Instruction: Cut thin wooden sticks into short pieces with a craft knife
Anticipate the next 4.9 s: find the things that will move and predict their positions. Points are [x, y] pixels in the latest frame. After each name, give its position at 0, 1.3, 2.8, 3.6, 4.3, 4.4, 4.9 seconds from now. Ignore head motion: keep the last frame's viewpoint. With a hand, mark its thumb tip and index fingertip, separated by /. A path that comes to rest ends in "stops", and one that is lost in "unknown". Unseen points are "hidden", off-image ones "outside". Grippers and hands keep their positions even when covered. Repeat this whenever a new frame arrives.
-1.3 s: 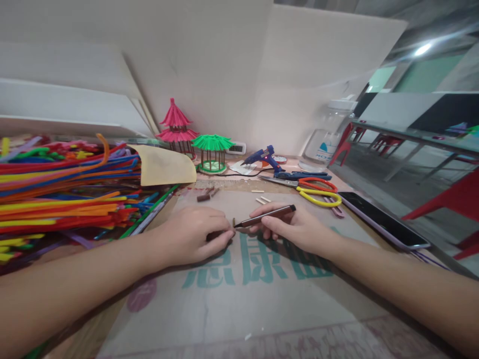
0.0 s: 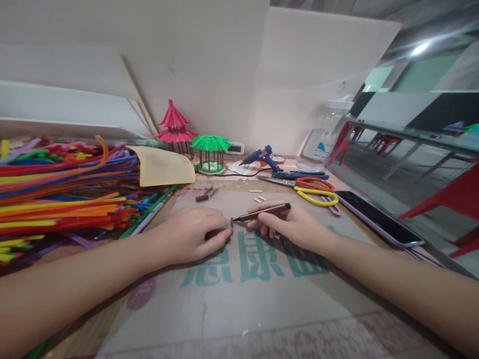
brown marker pen: [262, 212] [261, 213] [265, 213] [265, 213] [267, 211] [273, 202] [270, 208]
left hand: [228, 232]/[222, 240] [229, 233]/[222, 240] [230, 236]/[230, 241] [229, 229]/[238, 223] [231, 231]/[236, 222] [233, 235]/[235, 221] [212, 198]/[214, 190]
right hand: [255, 217]/[246, 215] [253, 218]/[245, 213] [257, 215]/[250, 215] [256, 216]/[249, 215] [258, 211]/[253, 214] [263, 203]/[256, 205] [260, 211]/[251, 210]

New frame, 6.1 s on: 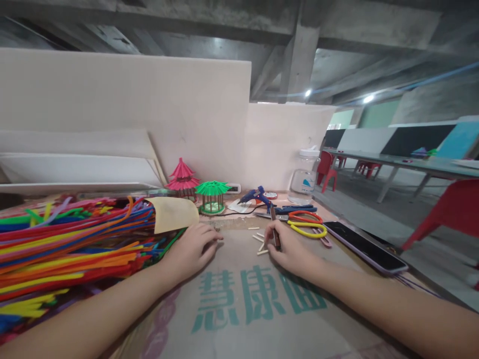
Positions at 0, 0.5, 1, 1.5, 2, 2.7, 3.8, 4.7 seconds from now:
brown marker pen: [275, 227] [269, 231] [269, 233] [270, 236] [267, 249] [268, 245] [267, 257] [266, 254]
short pale wooden stick: [263, 252] [261, 254] [258, 252] [252, 259] [246, 267] [248, 266] [245, 272] [245, 274]
left hand: [218, 243]/[222, 243] [216, 244]/[223, 244] [219, 245]/[224, 246] [236, 270]/[243, 268] [241, 272]/[248, 265] [239, 268]/[240, 266] [240, 274]/[244, 273] [236, 275]/[242, 277]
right hand: [272, 246]/[267, 239] [269, 250]/[264, 246] [267, 255]/[266, 254] [265, 258]/[261, 255] [262, 277]/[257, 269] [266, 272]/[257, 261] [264, 282]/[257, 276] [263, 278]/[256, 273]

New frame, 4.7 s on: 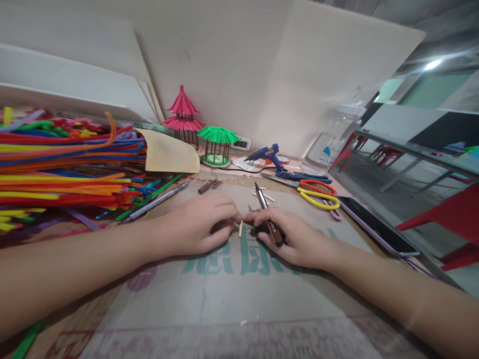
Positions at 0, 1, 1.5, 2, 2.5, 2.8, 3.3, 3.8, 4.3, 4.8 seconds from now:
brown marker pen: [268, 213] [279, 201] [280, 202] [281, 206] [279, 206] stops
short pale wooden stick: [241, 228] [249, 225] [249, 225] [250, 222] [250, 222] [249, 222] [248, 223] [248, 222] [249, 226] [249, 226]
left hand: [232, 228]/[238, 231] [240, 245]/[237, 231] [239, 228]/[242, 229] [243, 245]/[253, 237] [242, 244]/[252, 237] [241, 243]/[251, 236] [239, 241]/[251, 236] [239, 240]/[252, 236] [238, 238]/[250, 220] [239, 240]/[252, 224]
right hand: [260, 236]/[253, 229] [269, 203]/[260, 197] [269, 205]/[262, 199] [266, 203]/[274, 208] [262, 203]/[269, 209] [262, 205]/[269, 210] stops

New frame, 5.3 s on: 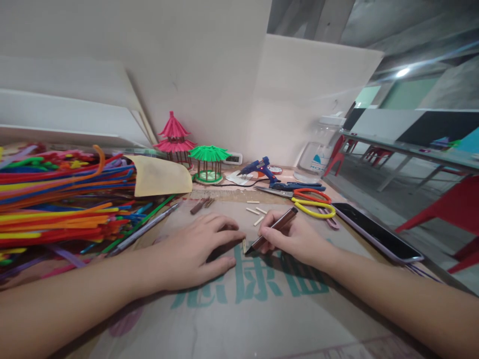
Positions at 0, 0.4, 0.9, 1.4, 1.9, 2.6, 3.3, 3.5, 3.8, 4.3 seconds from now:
brown marker pen: [271, 230] [271, 227] [271, 228] [271, 230] [271, 228] [270, 224] [271, 225] [271, 225] [272, 225] [272, 221]
left hand: [235, 260]/[246, 242] [234, 261]/[246, 242] [234, 260]/[245, 243] [234, 260]/[243, 245] [232, 259]/[243, 244] [233, 259]/[243, 244] [233, 257]/[243, 249] [232, 262]/[249, 261] stops
right hand: [253, 231]/[263, 236] [254, 228]/[262, 232] [253, 230]/[262, 233] [254, 231]/[262, 234] [254, 229]/[261, 232] [254, 224]/[261, 230] [254, 226]/[262, 231] [254, 226]/[262, 230] [254, 225]/[262, 230] [255, 220]/[262, 226]

